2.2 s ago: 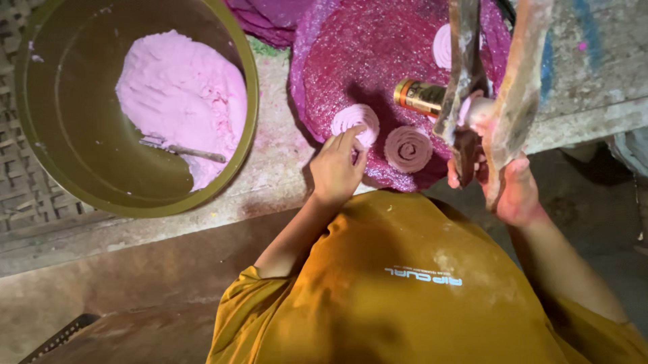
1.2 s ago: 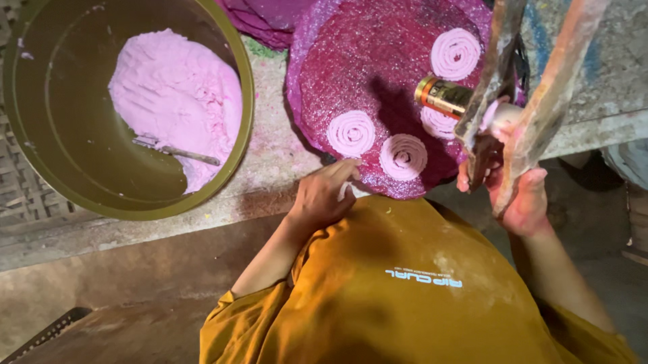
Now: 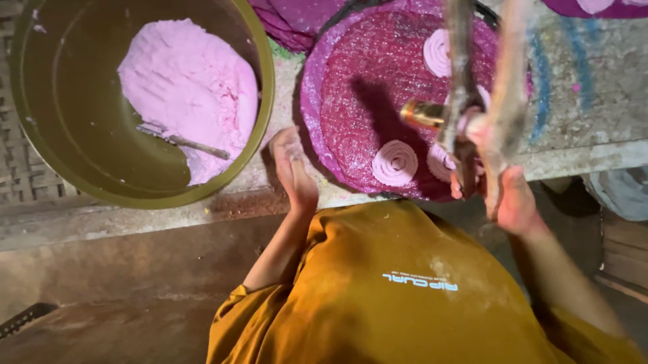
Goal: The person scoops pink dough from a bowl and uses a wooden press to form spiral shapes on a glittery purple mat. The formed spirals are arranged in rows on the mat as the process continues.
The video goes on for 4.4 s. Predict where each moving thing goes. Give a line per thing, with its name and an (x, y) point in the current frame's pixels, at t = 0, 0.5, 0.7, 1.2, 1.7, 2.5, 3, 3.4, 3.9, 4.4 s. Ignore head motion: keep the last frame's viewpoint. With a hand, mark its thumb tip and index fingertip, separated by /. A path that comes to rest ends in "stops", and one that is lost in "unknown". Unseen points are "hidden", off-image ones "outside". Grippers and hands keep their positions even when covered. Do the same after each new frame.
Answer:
wooden dough press with brass nozzle: (476, 123) (388, 104) (379, 105) (385, 110) (370, 109) (377, 113) (383, 71) (365, 112) (418, 98) (435, 77)
left hand: (296, 148)/(295, 126) (274, 40)/(305, 46) (268, 51)/(294, 54) (268, 54)/(295, 61) (244, 43)/(275, 54) (256, 49)/(283, 59) outside/(293, 14) (243, 50)/(270, 63) outside/(334, 16) (361, 133)/(357, 106)
right hand: (522, 166)/(457, 159) (441, 106)/(435, 148) (418, 111)/(427, 149) (431, 118)/(445, 156) (421, 121)/(417, 146) (423, 118)/(439, 164) (427, 77)/(430, 104) (410, 118)/(420, 160) (469, 109)/(457, 146) (470, 105)/(450, 128)

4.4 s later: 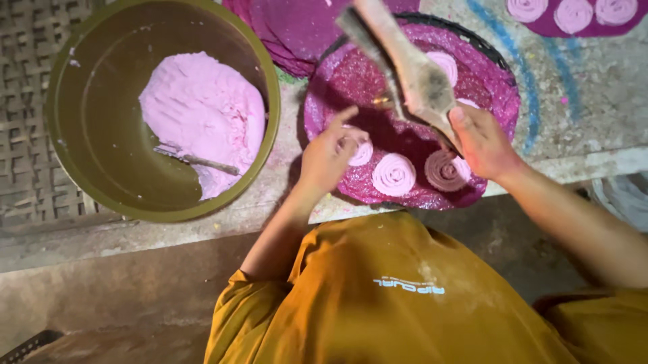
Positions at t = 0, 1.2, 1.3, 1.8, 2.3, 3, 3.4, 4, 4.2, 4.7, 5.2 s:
wooden dough press with brass nozzle: (420, 86) (359, 277) (347, 288) (77, 202) outside outside outside (25, 139) outside outside (14, 156)
narrow dough spatula: (198, 161) (198, 161) (198, 161) (198, 161) (108, 148) (131, 162) (86, 168) outside outside (36, 154) outside
left hand: (356, 140)/(352, 116) (365, 320)/(393, 277) (335, 294)/(349, 256) (24, 294)/(62, 230) (11, 168)/outside outside outside (39, 152)/(39, 136) outside outside (54, 160)/outside
right hand: (453, 108)/(438, 132) (422, 284)/(367, 226) (391, 276)/(369, 245) (215, 48)/(185, 61) (143, 155)/(134, 146) (138, 161)/(141, 163) (105, 154)/(94, 155) (80, 153)/(34, 129) (90, 148)/(49, 119) (103, 161)/(79, 137) (56, 175)/(14, 158)

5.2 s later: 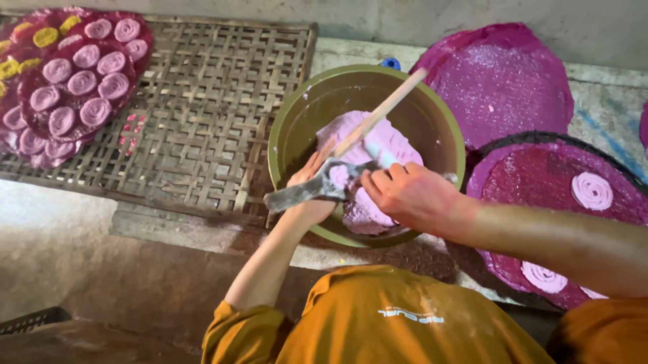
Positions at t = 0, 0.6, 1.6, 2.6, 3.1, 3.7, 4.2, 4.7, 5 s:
wooden dough press with brass nozzle: (339, 167) (414, 194) (515, 209) (559, 219) (519, 213) (560, 186) (490, 206) (483, 192) (490, 188)
round tray with glittery purple mat: (562, 220) (562, 220) (562, 220) (503, 218) (512, 201) stops
narrow dough spatula: (358, 182) hidden (317, 176) stops
left hand: (354, 178)/(343, 146) (384, 234)/(396, 212) (464, 221)/(471, 192) (414, 204)/(400, 191) (433, 177)/(439, 162) (406, 189)/(409, 174) (385, 142)/(441, 114) (402, 140)/(413, 137) (406, 130)/(418, 134)
right hand: (384, 193)/(362, 172) (502, 156)/(442, 107) (570, 282)/(525, 243) (600, 276)/(568, 250) (596, 249)/(530, 247) (626, 229)/(552, 211) (560, 227)/(516, 254) (531, 212)/(524, 244) (532, 207)/(537, 244)

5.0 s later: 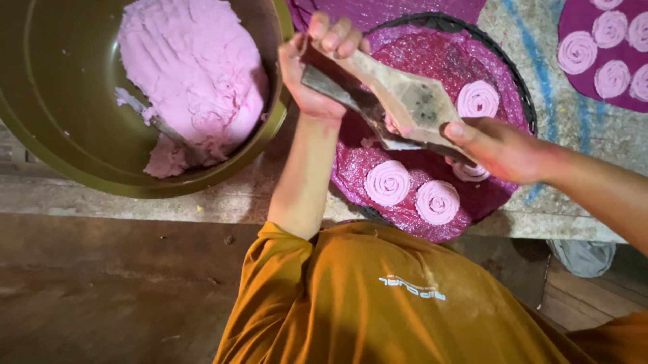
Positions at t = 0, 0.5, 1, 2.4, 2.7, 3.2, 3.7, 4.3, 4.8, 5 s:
wooden dough press with brass nozzle: (407, 109) (424, 102) (427, 109) (382, 64) (395, 63) (407, 49) (461, 94) (490, 117) (465, 117) (450, 124)
left hand: (298, 36)/(315, 41) (300, 19)/(327, 21) (298, 27)/(330, 31) outside (317, 54)/(327, 39) (327, 109)/(318, 85) (345, 157)/(342, 137) (351, 157)/(344, 134) (351, 33)/(397, 11) (353, 18)/(397, 34)
right hand: (450, 126)/(451, 160) (474, 120)/(470, 158) (482, 125)/(471, 165) (436, 84)/(428, 100) (452, 87)/(425, 97) (462, 73)/(417, 90) (520, 133)/(455, 116) (543, 167)/(472, 138) (512, 146)/(455, 152) (489, 141)/(466, 173)

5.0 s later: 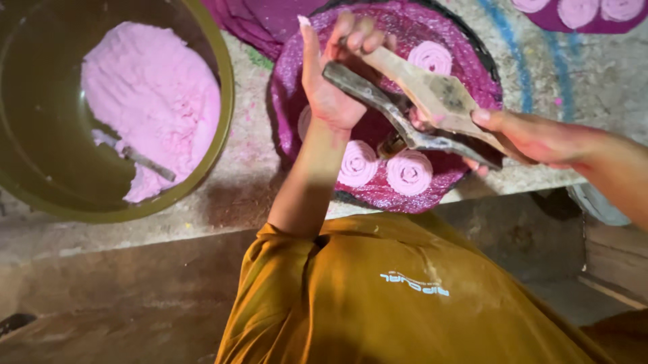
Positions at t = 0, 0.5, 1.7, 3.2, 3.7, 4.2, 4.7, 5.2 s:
wooden dough press with brass nozzle: (425, 106) (410, 99) (422, 80) (461, 78) (478, 88) (481, 103) (516, 132) (527, 146)
left hand: (297, 22)/(343, 28) (298, 29)/(327, 48) outside/(334, 16) outside/(383, 9) (418, 119)/(428, 95) (387, 113)/(389, 94) (387, 124)/(390, 96) (323, 105)/(328, 82)
right hand: (475, 114)/(460, 151) (445, 111)/(448, 137) (459, 95)/(465, 123) (503, 97)/(501, 128) (517, 114)/(510, 144) (517, 135)/(484, 145) (553, 172)/(501, 165) (562, 189)/(513, 172)

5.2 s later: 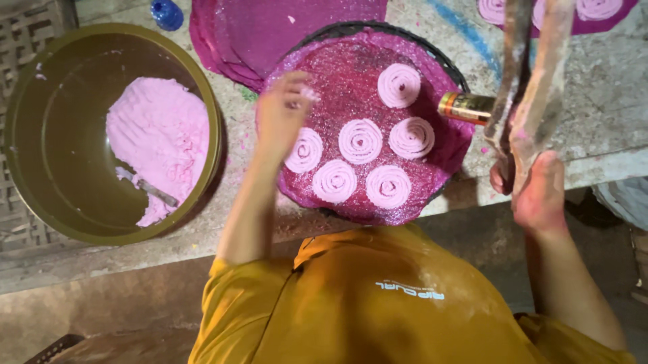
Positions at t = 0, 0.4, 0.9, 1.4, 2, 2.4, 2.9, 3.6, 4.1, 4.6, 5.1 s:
wooden dough press with brass nozzle: (516, 111) (527, 104) (523, 105) (534, 125) (318, 271) (264, 257) (25, 181) (18, 172) (8, 169) (86, 151) (79, 152)
narrow dough spatula: (151, 189) (151, 189) (151, 189) (151, 189) (151, 189) (151, 189) (151, 189) (149, 142) (154, 190) (54, 164) (32, 177)
left hand: (302, 104)/(303, 80) (146, 109)/(143, 112) (293, 121)/(314, 98) (338, 119)/(354, 82) (320, 227)/(327, 245) (207, 255)/(217, 241) (74, 191)/(61, 175) (47, 163)/outside (30, 162)/outside (110, 161)/(69, 135) (102, 167)/(50, 135)
right hand: (558, 155)/(508, 142) (567, 150)/(513, 138) (558, 148)/(504, 146) (557, 167)/(513, 150) (359, 299)/(326, 220) (318, 264)/(327, 233) (121, 135)/(101, 107) (182, 131)/(169, 129) (190, 179)/(166, 173) (103, 145)/(87, 137) (103, 157)/(89, 144)

